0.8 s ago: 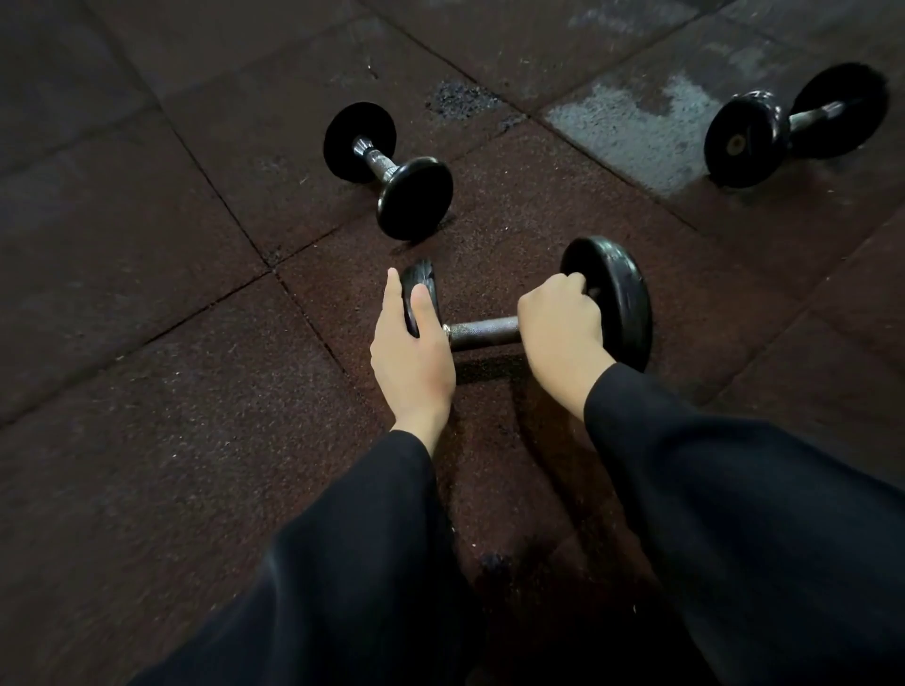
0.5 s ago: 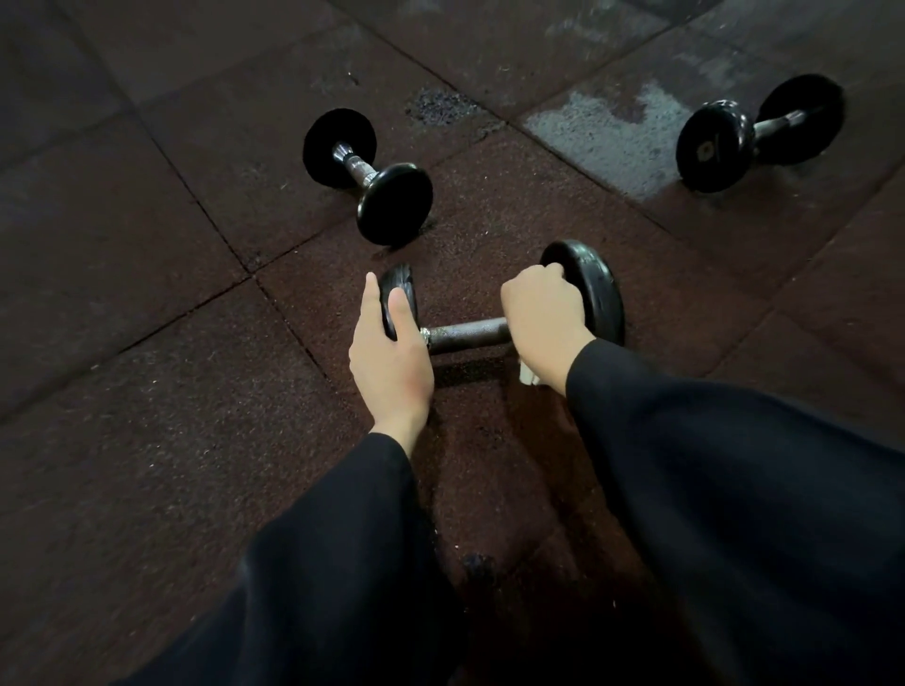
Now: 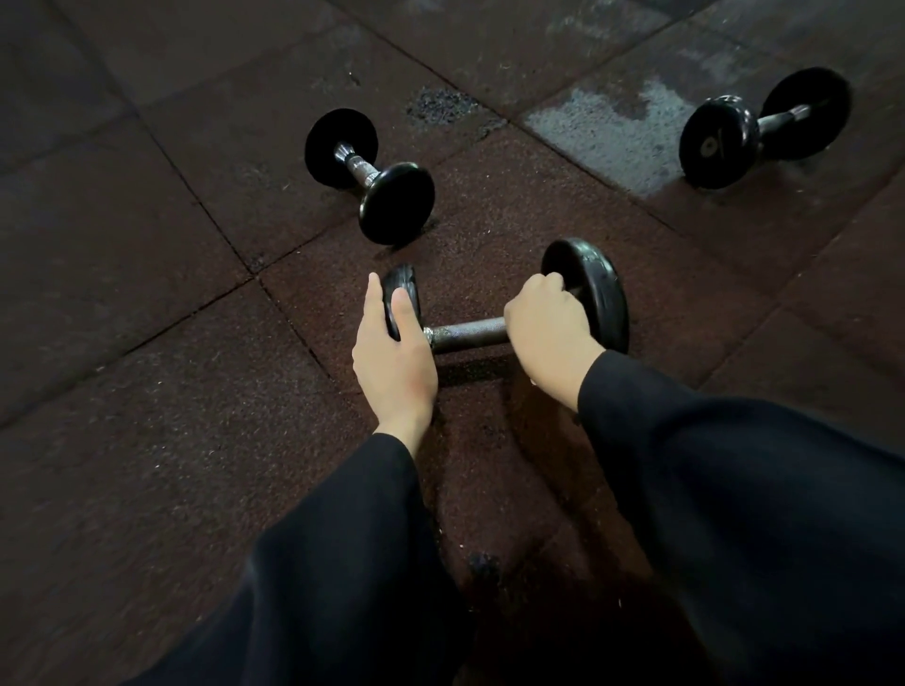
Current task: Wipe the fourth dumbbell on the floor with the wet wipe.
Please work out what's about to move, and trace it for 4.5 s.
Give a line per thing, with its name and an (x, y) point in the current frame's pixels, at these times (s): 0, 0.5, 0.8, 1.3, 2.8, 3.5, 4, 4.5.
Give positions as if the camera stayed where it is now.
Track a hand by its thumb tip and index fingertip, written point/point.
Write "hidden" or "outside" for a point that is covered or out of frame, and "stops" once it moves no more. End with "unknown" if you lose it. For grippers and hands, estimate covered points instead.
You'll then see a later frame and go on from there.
white wet wipe: (532, 375) (532, 377) (458, 332) (445, 358) (452, 366) (460, 361) (437, 351) (443, 354)
right hand: (529, 303)/(526, 281) (527, 289)/(521, 279) (459, 315)/(462, 316) (449, 343)/(442, 343) (458, 367)/(445, 350) (461, 346)/(458, 347) (453, 367)/(449, 332) (454, 354)/(446, 347)

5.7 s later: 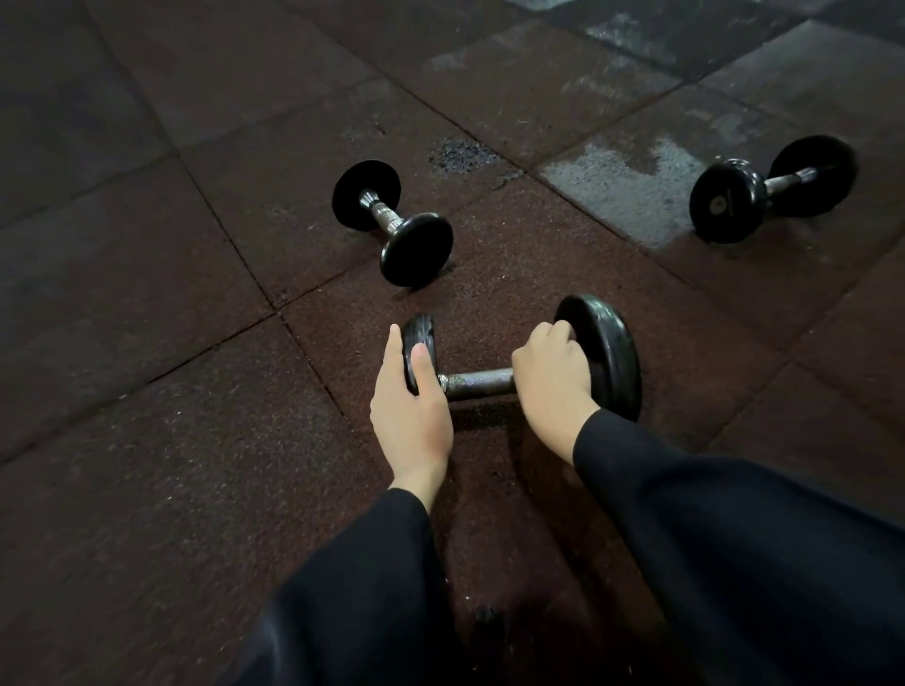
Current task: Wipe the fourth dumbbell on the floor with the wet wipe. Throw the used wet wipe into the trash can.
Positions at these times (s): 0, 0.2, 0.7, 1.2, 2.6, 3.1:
right hand: (538, 343)/(539, 333) (541, 338)/(540, 327) (544, 350)/(543, 339) (553, 359)/(551, 344) unknown

